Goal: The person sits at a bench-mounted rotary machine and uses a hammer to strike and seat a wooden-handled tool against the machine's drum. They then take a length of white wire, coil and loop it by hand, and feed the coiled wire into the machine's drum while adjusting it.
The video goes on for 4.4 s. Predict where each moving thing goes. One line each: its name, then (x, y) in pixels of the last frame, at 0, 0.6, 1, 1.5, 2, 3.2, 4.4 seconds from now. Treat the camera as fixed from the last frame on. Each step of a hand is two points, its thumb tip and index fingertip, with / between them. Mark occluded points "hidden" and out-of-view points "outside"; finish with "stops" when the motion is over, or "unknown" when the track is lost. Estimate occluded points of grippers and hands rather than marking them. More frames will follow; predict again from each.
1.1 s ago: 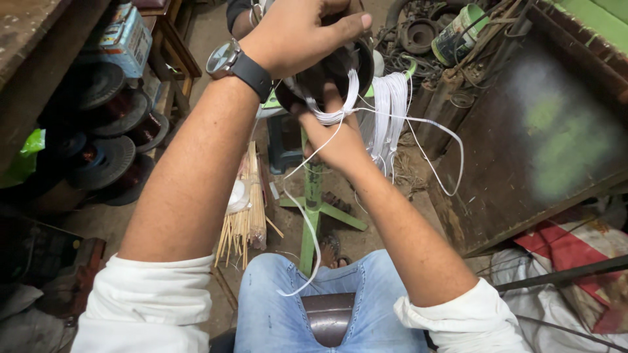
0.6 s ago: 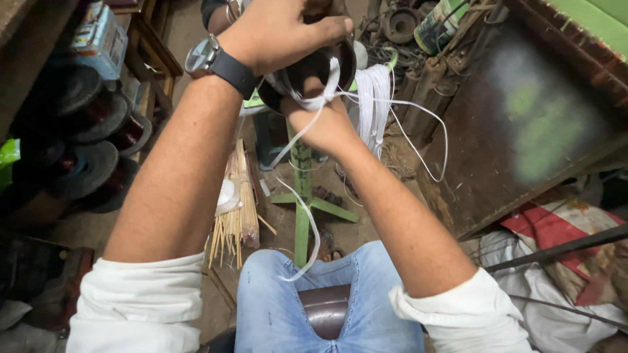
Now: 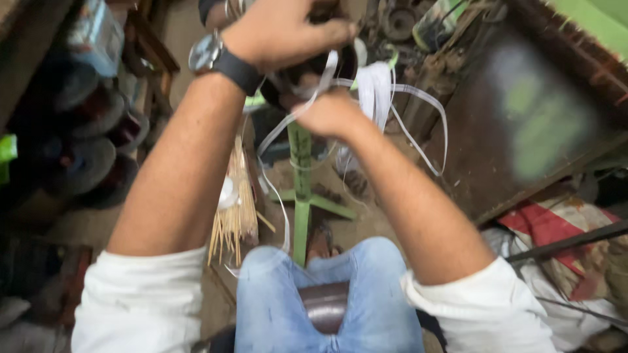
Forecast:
coil of white wire: (321, 86) (321, 86) (326, 85) (342, 90) hidden (322, 93) (324, 82)
left hand: (347, 34)/(337, 21) (275, 92)/(289, 53) (308, 105)/(294, 87) (315, 93)/(313, 86) (338, 80)/(339, 85) outside (341, 5)/outside
right hand: (283, 100)/(292, 98) (321, 156)/(322, 115) (363, 171)/(351, 145) (390, 83)/(344, 60) (370, 63)/(378, 63) (285, 112)/(293, 72) (293, 100)/(296, 99)

